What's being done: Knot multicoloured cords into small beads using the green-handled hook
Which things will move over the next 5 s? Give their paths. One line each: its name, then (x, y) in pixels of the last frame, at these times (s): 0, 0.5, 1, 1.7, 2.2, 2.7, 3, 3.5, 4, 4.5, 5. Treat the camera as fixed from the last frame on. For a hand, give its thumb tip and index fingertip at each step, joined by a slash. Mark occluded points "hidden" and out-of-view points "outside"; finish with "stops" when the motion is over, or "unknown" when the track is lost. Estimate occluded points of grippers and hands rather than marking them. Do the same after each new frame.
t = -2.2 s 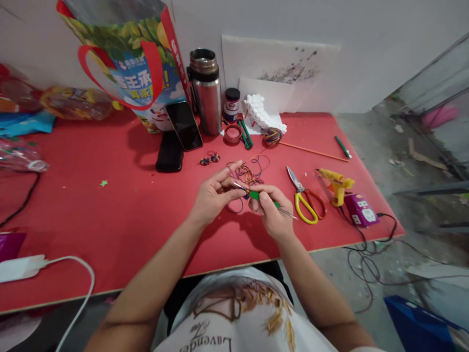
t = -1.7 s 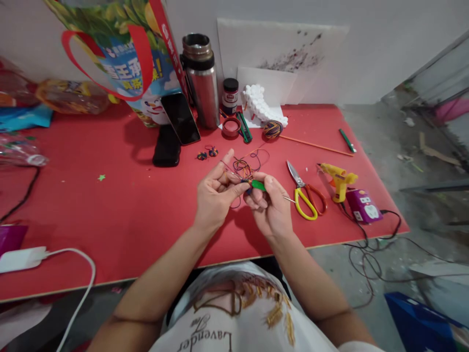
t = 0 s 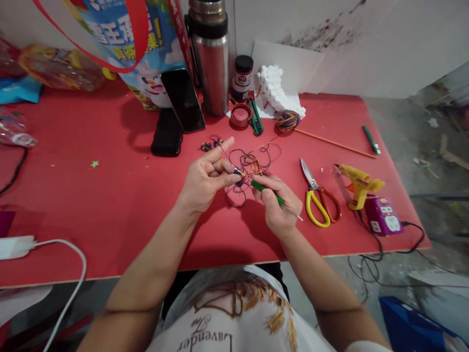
green-handled crochet hook: (267, 192) (272, 197) (276, 203) (291, 205) (287, 194) (262, 174) (263, 177) (268, 177) (266, 177) (265, 187) (270, 195)
multicoloured cord with knotted bead: (239, 181) (241, 182) (240, 185) (240, 196) (242, 203) (242, 174) (240, 176) (240, 176) (241, 176) (242, 178) (245, 188)
left hand: (245, 179)/(236, 140) (247, 182)/(240, 142) (246, 190)/(244, 146) (248, 198)/(260, 159) (249, 205)/(267, 172) (243, 174)/(236, 141) (241, 169)/(237, 144) (251, 184)/(247, 149) (243, 173)/(237, 144) (247, 176)/(236, 144) (252, 186)/(245, 155)
right hand: (262, 190)/(254, 177) (265, 194)/(258, 181) (269, 199)/(260, 189) (279, 202)/(269, 198) (283, 188)/(270, 193) (263, 163)/(255, 167) (266, 166)/(256, 168) (272, 168)/(259, 169) (270, 168)/(258, 169) (260, 181)/(250, 173) (264, 191)/(255, 181)

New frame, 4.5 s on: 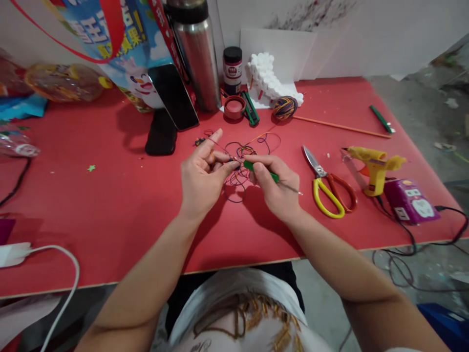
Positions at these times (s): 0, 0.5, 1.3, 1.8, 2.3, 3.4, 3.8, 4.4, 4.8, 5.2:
green-handled crochet hook: (261, 171) (266, 176) (286, 173) (271, 167) (272, 166) (272, 168) (273, 166) (270, 168) stops
multicoloured cord with knotted bead: (237, 166) (237, 174) (226, 183) (241, 174) (246, 172) (244, 177) (246, 173) (240, 169) (239, 169) (237, 178)
left hand: (242, 163)/(226, 130) (244, 168)/(235, 138) (237, 182)/(249, 148) (248, 171)/(241, 137) (247, 167)/(245, 141) (250, 175)/(249, 153) (250, 173)/(248, 149) (250, 172)/(242, 138) (247, 169)/(241, 138) (246, 182)/(246, 142)
right hand: (254, 164)/(243, 159) (259, 174)/(247, 162) (277, 168)/(264, 168) (272, 154)/(257, 159) (265, 157)/(256, 158) (261, 161)/(255, 161) (264, 159)/(255, 159) (262, 160)/(254, 157) (261, 161)/(254, 157) (258, 164)/(252, 165)

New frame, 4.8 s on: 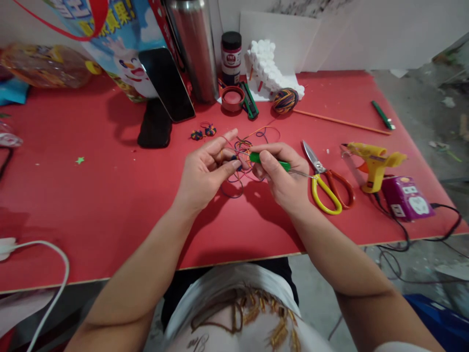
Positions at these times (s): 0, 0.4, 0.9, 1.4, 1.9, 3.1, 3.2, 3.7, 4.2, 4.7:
multicoloured cord with knotted bead: (237, 163) (235, 172) (236, 165) (238, 171) (242, 172) (240, 171) (237, 172) (235, 171) (237, 169) (245, 170)
left hand: (245, 163)/(239, 130) (243, 177)/(244, 135) (243, 167)/(240, 126) (244, 171)/(231, 117) (251, 165)/(229, 115) (245, 169)/(249, 143) (244, 171)/(256, 156) (243, 172)/(243, 175) (240, 169)/(251, 165) (250, 165)/(245, 162)
right hand: (260, 155)/(253, 150) (257, 158)/(250, 158) (261, 152)/(252, 153) (258, 152)/(251, 155) (247, 167)/(242, 158) (247, 162)/(244, 155) (245, 165)/(240, 161) (244, 164)/(242, 163) (246, 166)/(242, 161) (251, 165)/(250, 155)

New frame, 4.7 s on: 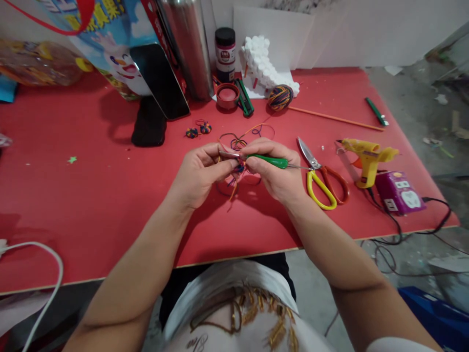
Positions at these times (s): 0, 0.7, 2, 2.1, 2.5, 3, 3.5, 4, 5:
green-handled crochet hook: (267, 160) (265, 161) (262, 157) (263, 157) (265, 158) (263, 158) (260, 159) (262, 162) (253, 163)
multicoloured cord with knotted bead: (239, 166) (240, 165) (236, 161) (237, 160) (235, 162) (235, 162) (229, 160) stops
left hand: (244, 162)/(238, 159) (242, 164)/(242, 152) (236, 164)/(235, 140) (232, 157)/(232, 136) (220, 142)/(238, 149) (229, 146)/(235, 147) (233, 155)/(230, 145) (235, 162)/(228, 137) (230, 157)/(222, 132)

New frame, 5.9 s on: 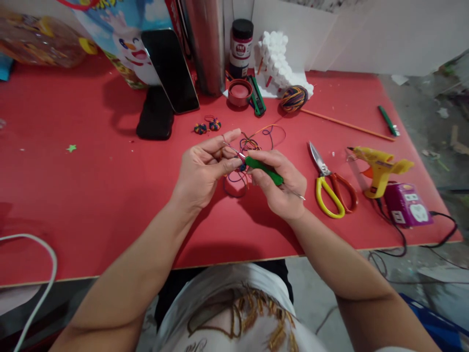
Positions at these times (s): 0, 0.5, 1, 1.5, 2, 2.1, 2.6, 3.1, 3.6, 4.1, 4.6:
green-handled crochet hook: (264, 170) (271, 169) (281, 173) (289, 174) (272, 165) (271, 164) (271, 164) (262, 171) (270, 172) (274, 176) (275, 175)
multicoloured cord with knotted bead: (241, 166) (236, 166) (225, 175) (217, 184) (237, 168) (238, 165) (236, 164) (235, 166) (221, 167) (212, 175) (216, 176)
left hand: (249, 161)/(241, 132) (244, 162)/(238, 133) (234, 170)/(242, 142) (228, 179)/(250, 157) (244, 163)/(241, 137) (243, 161)/(240, 134) (242, 157)/(238, 135) (244, 155)/(239, 137) (233, 159)/(238, 140) (225, 169)/(235, 155) (228, 170)/(229, 161)
right hand: (252, 174)/(246, 155) (260, 171)/(250, 156) (269, 173)/(260, 161) (278, 174)/(269, 164) (266, 161)/(258, 150) (264, 161)/(257, 150) (264, 160)/(255, 151) (252, 173)/(242, 155) (258, 171)/(248, 160) (261, 175)/(252, 167) (260, 171)/(253, 165)

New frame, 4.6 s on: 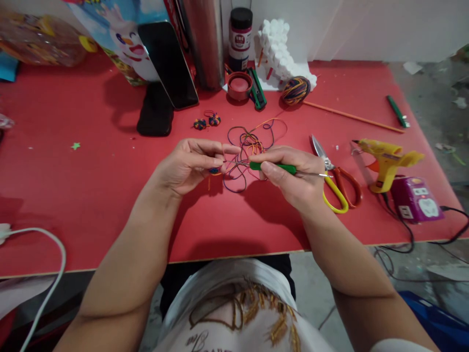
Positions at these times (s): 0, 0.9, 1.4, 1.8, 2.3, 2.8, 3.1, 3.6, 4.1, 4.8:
green-handled crochet hook: (273, 168) (275, 158) (270, 157) (270, 156) (270, 154) stops
multicoloured cord with knotted bead: (215, 170) (218, 167) (227, 168) (232, 163) (230, 161) (230, 158) (227, 155) (226, 152) (228, 154) (232, 159)
left hand: (227, 164)/(227, 155) (231, 161)/(233, 146) (240, 161)/(242, 135) (242, 152)/(238, 129) (240, 151)/(233, 146) (238, 147)/(233, 142) (236, 145)/(230, 139) (232, 140)/(229, 135) (234, 141)/(231, 137) (238, 147)/(233, 143)
right hand: (259, 165)/(251, 159) (265, 155)/(258, 151) (262, 151)/(253, 146) (264, 148)/(255, 142) (267, 145)/(255, 141) (268, 144)/(257, 140) (268, 143)/(258, 139) (269, 143)/(258, 140) (268, 143)/(256, 142) (272, 139)/(260, 137)

